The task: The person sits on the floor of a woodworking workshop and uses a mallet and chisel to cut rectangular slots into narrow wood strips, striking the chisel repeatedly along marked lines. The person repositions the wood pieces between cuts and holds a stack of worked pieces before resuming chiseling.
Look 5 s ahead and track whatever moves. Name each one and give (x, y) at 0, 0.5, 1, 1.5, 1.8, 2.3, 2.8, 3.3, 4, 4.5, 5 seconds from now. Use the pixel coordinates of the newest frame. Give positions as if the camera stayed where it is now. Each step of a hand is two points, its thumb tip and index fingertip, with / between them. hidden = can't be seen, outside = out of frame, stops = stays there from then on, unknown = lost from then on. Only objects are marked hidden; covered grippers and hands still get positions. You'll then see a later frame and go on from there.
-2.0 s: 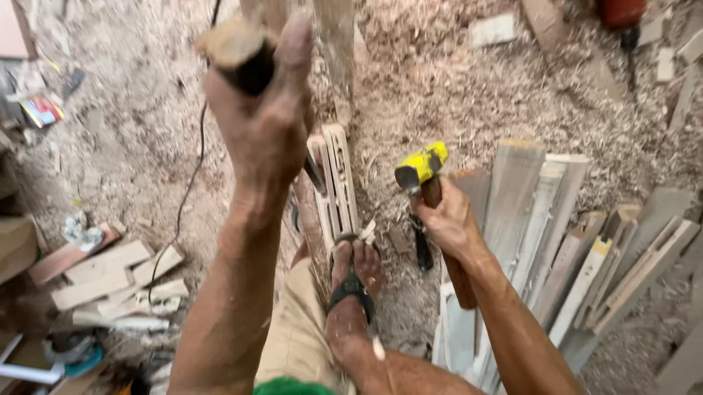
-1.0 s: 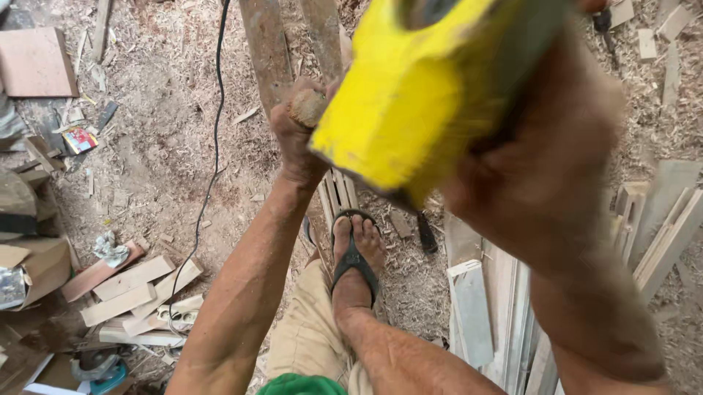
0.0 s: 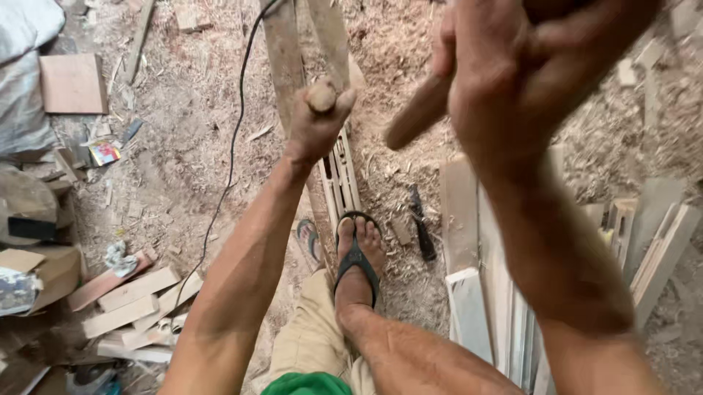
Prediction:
yellow-headed hammer with wooden handle: (434, 99) (458, 64) (353, 73) (357, 39) (343, 122) (328, 117) (370, 48) (329, 104) (405, 147) (419, 192) (442, 159)
chisel with worn wooden handle: (322, 103) (324, 117) (312, 78) (325, 125) (319, 108) (315, 98) (310, 87) (306, 100) (314, 101) (264, 97) (315, 175)
left hand: (349, 98)/(340, 111) (352, 110)/(342, 114) (325, 46)/(326, 52) (348, 118)/(344, 128) (341, 77)/(340, 88) (338, 98)/(336, 96) (332, 63)/(331, 72) (329, 97)/(334, 95) (326, 81)/(324, 95) (296, 66)/(300, 95) (342, 143)/(342, 159)
right hand: (428, 67)/(445, 17) (364, 97)/(364, 86) (380, 113)/(382, 90) (363, 97)/(364, 86) (371, 152)/(370, 140) (374, 142)/(360, 119) (364, 86)/(373, 67) (378, 131)/(365, 112) (399, 172)/(401, 156) (410, 210)/(413, 197) (420, 187)/(431, 160)

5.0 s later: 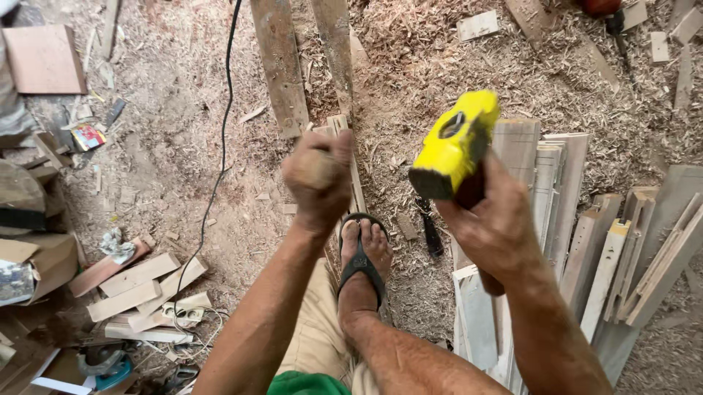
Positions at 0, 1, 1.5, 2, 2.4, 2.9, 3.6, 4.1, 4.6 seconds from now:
yellow-headed hammer with wooden handle: (457, 156) (380, 168) (432, 166) (445, 151) (433, 138) (475, 64) (341, 116) (424, 50) (321, 51)
chisel with worn wooden handle: (316, 171) (308, 95) (298, 117) (318, 121) (319, 112) (325, 101) (318, 89) (313, 80) (299, 38)
left hand: (346, 137)/(346, 152) (342, 87)/(330, 111) (334, 89)/(329, 105) (355, 100)/(348, 116) (338, 91)/(349, 99) (354, 91)/(343, 112) (347, 105)/(346, 88) (341, 60)/(337, 78) (337, 39)/(340, 44)
right hand: (432, 188)/(445, 156) (395, 198)/(395, 193) (421, 195)/(430, 172) (421, 182)/(441, 143) (422, 154)/(458, 86) (392, 126)/(390, 86) (379, 147)/(376, 127) (417, 104)/(426, 70) (372, 96)/(376, 80)

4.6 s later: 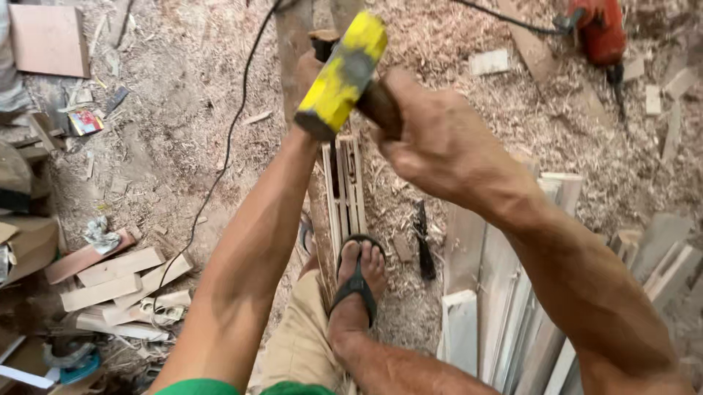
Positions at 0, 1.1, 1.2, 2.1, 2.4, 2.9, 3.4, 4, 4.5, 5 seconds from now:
yellow-headed hammer with wooden handle: (351, 82) (397, 44) (456, 12) (347, 84) (476, 120) (456, 121) (418, 156) (401, 219) stops
chisel with worn wooden handle: (325, 60) (341, 90) (338, 90) (331, 87) (329, 86) (330, 85) (325, 89) (269, 119) (316, 127) (326, 97)
left hand: (361, 66)/(364, 71) (371, 77)/(364, 100) (369, 71)/(362, 97) (354, 92)/(349, 103) (355, 69)/(346, 92) (355, 69)/(347, 93) (344, 56)/(339, 72) (307, 87)/(309, 106) (359, 106)/(353, 117) (342, 46)/(338, 68)
right hand: (395, 130)/(400, 115) (405, 80)/(414, 59) (432, 54)/(439, 32) (388, 124)/(383, 105) (421, 64)/(422, 35) (387, 53)/(391, 43) (418, 182)/(425, 165) (399, 235)/(411, 219) (398, 235)/(409, 221) (397, 235)/(406, 214)

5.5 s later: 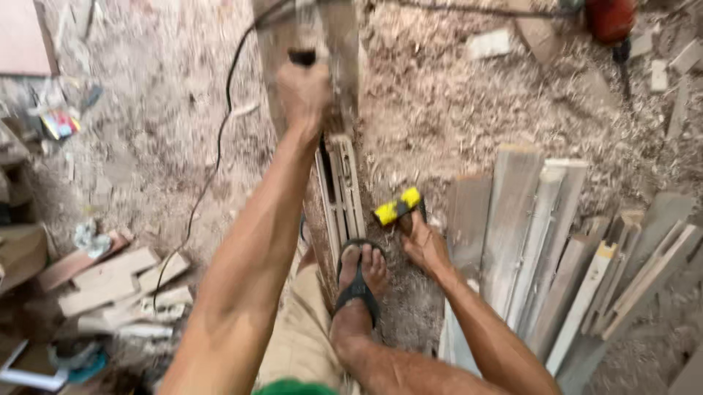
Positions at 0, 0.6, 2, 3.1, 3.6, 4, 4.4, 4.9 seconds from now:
yellow-headed hammer with wooden handle: (400, 211) (401, 204) (419, 195) (485, 244) (407, 232) (381, 139) (327, 93) (327, 99)
chisel with worn wooden handle: (311, 93) (211, 125) (278, 108) (309, 111) (303, 121) hidden hidden hidden
left hand: (325, 44)/(324, 66) (250, 124)/(232, 101) (319, 87)/(313, 103) (353, 107)/(344, 109) (345, 121)/(337, 117) (354, 97)/(347, 91) (343, 118)/(336, 120) (335, 116)/(324, 142)
right hand: (399, 229)/(406, 200) (396, 223)/(408, 207) (397, 215)/(411, 204) (433, 292)/(475, 228) (391, 241)/(441, 200) (390, 185)/(398, 163) (369, 175)/(376, 163) (363, 184)/(374, 161)

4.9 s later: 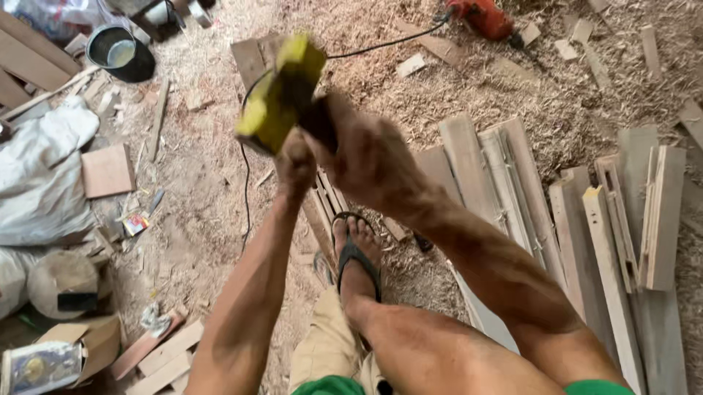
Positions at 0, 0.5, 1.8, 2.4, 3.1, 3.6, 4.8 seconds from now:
yellow-headed hammer with wooden handle: (290, 99) (302, 120) (378, 218) (378, 215) (379, 214) (364, 132) (352, 140)
chisel with worn wooden handle: hidden hidden (279, 106) (284, 110) (253, 149) (296, 152) (250, 126)
left hand: (314, 135)/(313, 157) (315, 135)/(314, 131) (288, 70)/(296, 79) (289, 68)/(293, 83) (269, 124)/(273, 131) (315, 131)/(317, 145) (275, 100)/(273, 123)
right hand: (329, 150)/(331, 132) (333, 138)/(331, 121) (388, 241)/(389, 215) (393, 247)/(395, 228) (397, 244)/(400, 235) (381, 170)/(388, 157) (377, 184)/(387, 179)

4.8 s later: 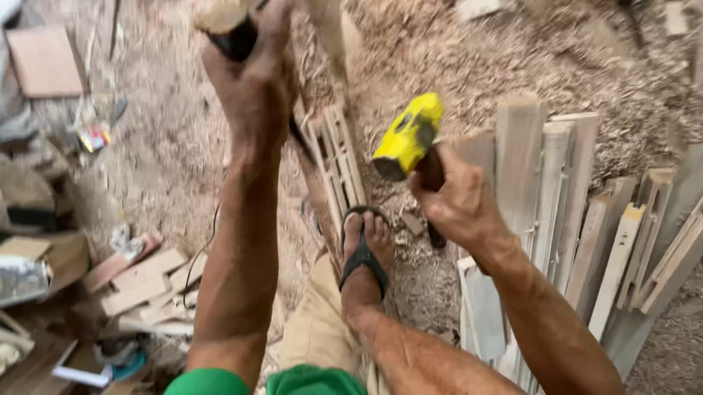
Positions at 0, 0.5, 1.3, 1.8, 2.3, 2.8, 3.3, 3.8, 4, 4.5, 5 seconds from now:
yellow-headed hammer with wooden handle: (415, 148) (413, 159) (408, 204) (404, 215) (404, 222) (405, 218) (424, 220) (412, 158) (322, 138) (314, 127) (333, 137)
chisel with worn wooden handle: (247, 60) (312, 72) (243, 32) (425, 189) stops
dark chisel with metal-ringed handle: (435, 233) (435, 233) (435, 233) (466, 245) (496, 257) (331, 155) (330, 127) (316, 137) hidden hidden hidden
left hand: (290, 31)/(283, 66) (338, 36)/(329, 62) outside/(273, 6) (431, 245)/(440, 239) (478, 277)/(493, 241) (376, 149)/(349, 118) (377, 115)/(353, 111) (343, 119)/(326, 123) (309, 105)/(314, 106) (306, 105)/(319, 107) (285, 149)/(322, 148)
right hand: (411, 175)/(424, 169) (416, 181)/(424, 159) (405, 226)/(413, 206) (418, 248)/(436, 225) (503, 273)/(512, 263) (402, 246)/(418, 219) (410, 228)/(421, 227) (417, 194)/(447, 169) (351, 145)/(351, 125) (349, 141)/(344, 135) (366, 169)/(362, 138)

